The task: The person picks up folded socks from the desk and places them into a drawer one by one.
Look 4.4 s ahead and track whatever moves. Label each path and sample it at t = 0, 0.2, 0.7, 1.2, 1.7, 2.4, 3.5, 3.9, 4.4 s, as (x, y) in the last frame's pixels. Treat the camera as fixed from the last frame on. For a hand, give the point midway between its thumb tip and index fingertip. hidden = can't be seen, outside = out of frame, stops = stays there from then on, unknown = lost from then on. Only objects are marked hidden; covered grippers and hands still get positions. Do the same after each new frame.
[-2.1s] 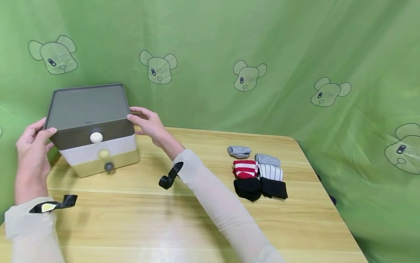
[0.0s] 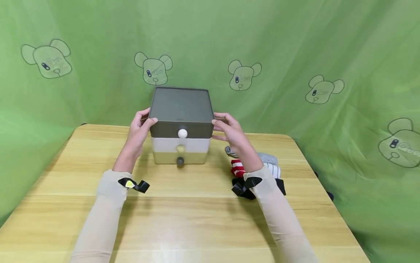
dark gray drawer with white knob: hidden (183, 131) (181, 131) (181, 131) (181, 131) (182, 132) (182, 147) (182, 151) (182, 151)

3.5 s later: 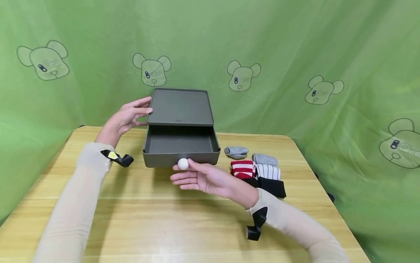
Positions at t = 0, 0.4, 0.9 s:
right hand: (191, 163) (189, 170) (194, 178)

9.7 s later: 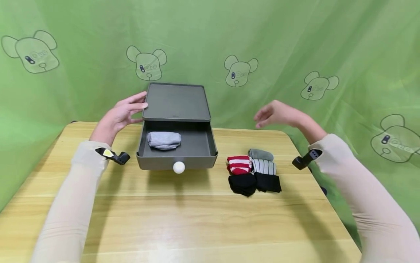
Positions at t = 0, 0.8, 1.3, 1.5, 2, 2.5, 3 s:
folded gray socks: (261, 155) (261, 155) (260, 154) (260, 155) (260, 154) (259, 150) (256, 139)
right hand: (264, 125) (269, 149) (268, 154) (268, 154) (268, 155) (267, 148) (264, 138)

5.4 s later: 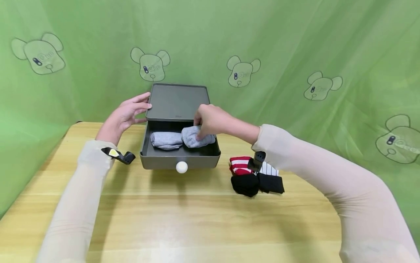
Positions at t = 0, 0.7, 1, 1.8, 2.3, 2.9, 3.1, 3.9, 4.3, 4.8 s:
dark gray drawer with white knob: (181, 153) (181, 153) (181, 153) (181, 153) (181, 153) (181, 153) (181, 153) (181, 153) (179, 147) (180, 143)
right hand: (207, 134) (205, 139) (206, 137) (202, 134) (197, 143) (194, 187) (190, 181) (188, 171) (187, 164) (188, 157)

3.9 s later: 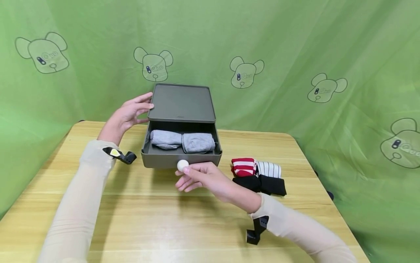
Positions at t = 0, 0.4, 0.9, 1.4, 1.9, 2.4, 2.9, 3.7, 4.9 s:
dark gray drawer with white knob: (182, 153) (181, 148) (181, 144) (182, 136) (182, 131) stops
white drawer with yellow knob: hidden hidden hidden (175, 146) (175, 146) (175, 146) (175, 146) (180, 144) (181, 153)
right hand: (190, 172) (188, 165) (190, 158) (191, 147) (191, 140) (191, 137) (197, 146) (192, 147) (192, 164)

